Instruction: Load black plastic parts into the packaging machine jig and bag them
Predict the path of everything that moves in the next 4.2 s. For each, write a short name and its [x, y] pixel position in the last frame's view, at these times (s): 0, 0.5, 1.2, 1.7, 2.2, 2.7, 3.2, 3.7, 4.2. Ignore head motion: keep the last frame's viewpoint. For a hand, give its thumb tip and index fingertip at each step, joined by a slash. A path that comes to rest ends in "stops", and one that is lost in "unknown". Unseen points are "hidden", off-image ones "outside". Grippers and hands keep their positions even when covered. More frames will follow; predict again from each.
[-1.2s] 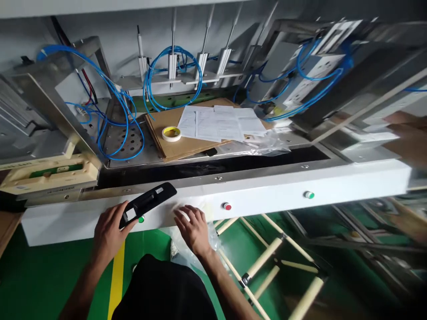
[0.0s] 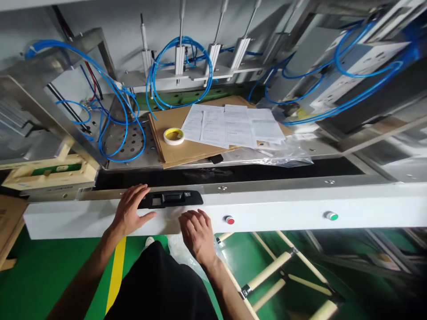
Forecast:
black plastic switch panel: [170, 199] [164, 197] [166, 196] [170, 202] [165, 199] [161, 190] [162, 192] [167, 196] [168, 200]
clear plastic wrapping sleeve: [187, 218] [179, 204] [175, 200] [176, 201] [176, 192] [175, 188] [172, 191] [176, 195] [178, 198]
left hand: [153, 209]/[151, 191] [138, 203]/[139, 206] [162, 206]/[165, 192] [160, 210]/[164, 197] [159, 206]/[162, 190] [156, 199]/[158, 188] [158, 198]/[156, 192] [156, 202]/[158, 195] [156, 204]/[160, 196]
right hand: [183, 220]/[177, 216] [180, 200]/[177, 199] [178, 189]/[173, 185] [172, 214]/[166, 203] [167, 200]/[163, 195] [165, 189]/[165, 185] [158, 188]/[162, 178] [175, 212]/[172, 210] [174, 209]/[168, 212]

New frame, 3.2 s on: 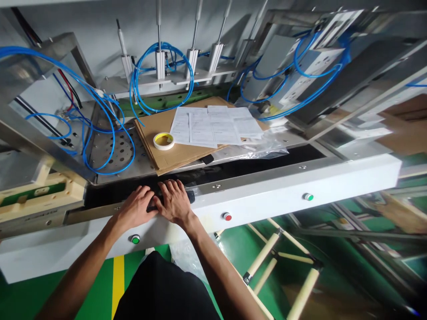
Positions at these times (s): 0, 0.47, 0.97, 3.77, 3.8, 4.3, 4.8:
right hand: [154, 196]/[157, 185] [176, 220]/[172, 217] [173, 217]/[168, 221] unknown

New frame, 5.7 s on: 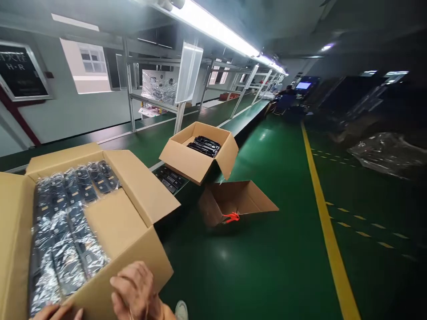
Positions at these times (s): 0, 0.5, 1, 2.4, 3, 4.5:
black plastic switch panel: hidden hidden hidden [216, 147] [215, 149] [232, 142]

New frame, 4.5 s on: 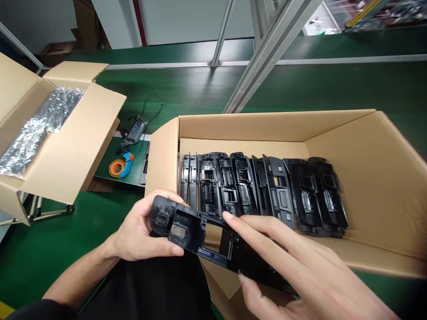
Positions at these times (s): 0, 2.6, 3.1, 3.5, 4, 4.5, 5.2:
black plastic switch panel: [223, 243] [191, 226] [188, 225] [178, 233] [98, 257] [3, 283] outside
left hand: [184, 256]/[181, 207] [173, 285]/[164, 212] [168, 260]/[159, 211] [157, 265]/[147, 224] [71, 293]/[82, 246] outside outside

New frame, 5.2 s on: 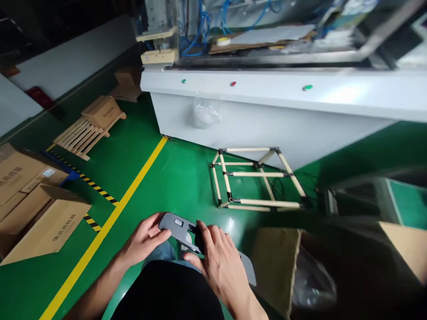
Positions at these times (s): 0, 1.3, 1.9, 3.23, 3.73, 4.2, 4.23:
black plastic switch panel: [206, 245] [183, 58] [179, 42] hidden hidden [172, 55] [170, 56]
left hand: [171, 230]/[174, 216] [168, 63]/[166, 63] [171, 43]/[169, 43] [163, 82]/[164, 78] [162, 57]/[162, 54] [164, 60]/[163, 55] [164, 62]/[162, 55]
right hand: [185, 245]/[197, 221] [181, 69]/[180, 50] [181, 54]/[179, 35] unknown

